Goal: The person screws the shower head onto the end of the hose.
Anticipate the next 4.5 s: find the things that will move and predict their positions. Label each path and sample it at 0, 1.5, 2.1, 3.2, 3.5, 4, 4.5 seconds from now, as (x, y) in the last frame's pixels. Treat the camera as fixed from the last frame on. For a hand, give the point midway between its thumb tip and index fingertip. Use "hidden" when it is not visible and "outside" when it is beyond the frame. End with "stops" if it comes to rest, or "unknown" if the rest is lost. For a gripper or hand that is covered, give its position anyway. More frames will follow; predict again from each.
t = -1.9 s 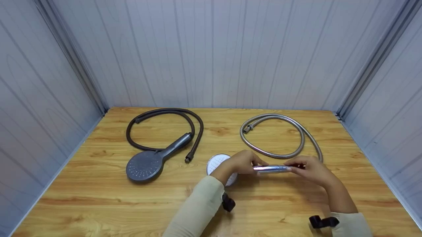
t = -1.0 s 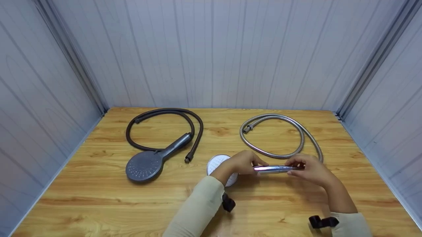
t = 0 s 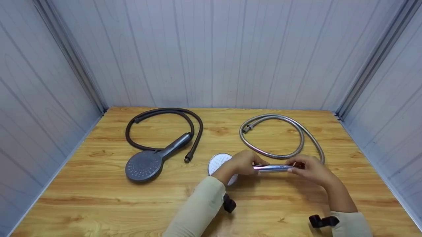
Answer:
chrome shower head with white face: (257, 169) (264, 167) (270, 165) (273, 164) (274, 162) (274, 162) (267, 162)
left hand: (262, 169) (268, 166) (274, 164) (275, 164) (275, 161) (274, 158) (275, 151)
right hand: (284, 167) (294, 166) (299, 166) (300, 164) (301, 161) (299, 158) (295, 152)

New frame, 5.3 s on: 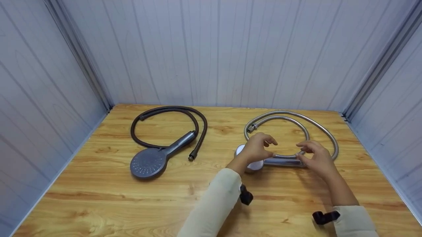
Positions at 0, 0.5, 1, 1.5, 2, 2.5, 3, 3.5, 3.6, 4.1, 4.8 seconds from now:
left hand: (274, 149) (269, 149) (262, 148) (258, 151) (254, 153) (246, 154) (237, 150) (231, 149) (229, 149) (223, 150) (211, 151)
right hand: (294, 149) (290, 149) (285, 150) (281, 150) (275, 150) (270, 152) (266, 152) (261, 152) (259, 152) (255, 152) (249, 153)

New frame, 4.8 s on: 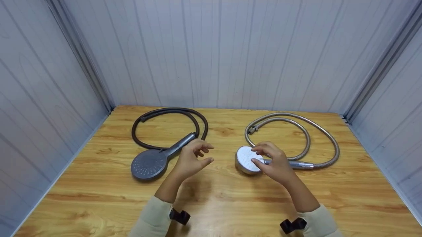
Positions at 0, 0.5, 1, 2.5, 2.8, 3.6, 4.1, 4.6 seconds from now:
left hand: (212, 153) (203, 155) (195, 154) (178, 149) (176, 147) (174, 145) (177, 143) (178, 142)
right hand: (250, 155) (245, 156) (239, 157) (222, 156) (219, 156) (210, 153) (203, 154) (199, 154)

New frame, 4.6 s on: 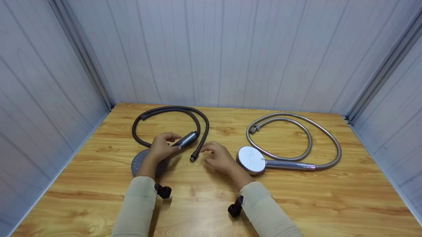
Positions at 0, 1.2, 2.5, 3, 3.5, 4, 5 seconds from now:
left hand: (179, 141) (178, 146) (181, 156) stops
right hand: (200, 154) (195, 153) (199, 166) (200, 164) (200, 160) (202, 155) (205, 153)

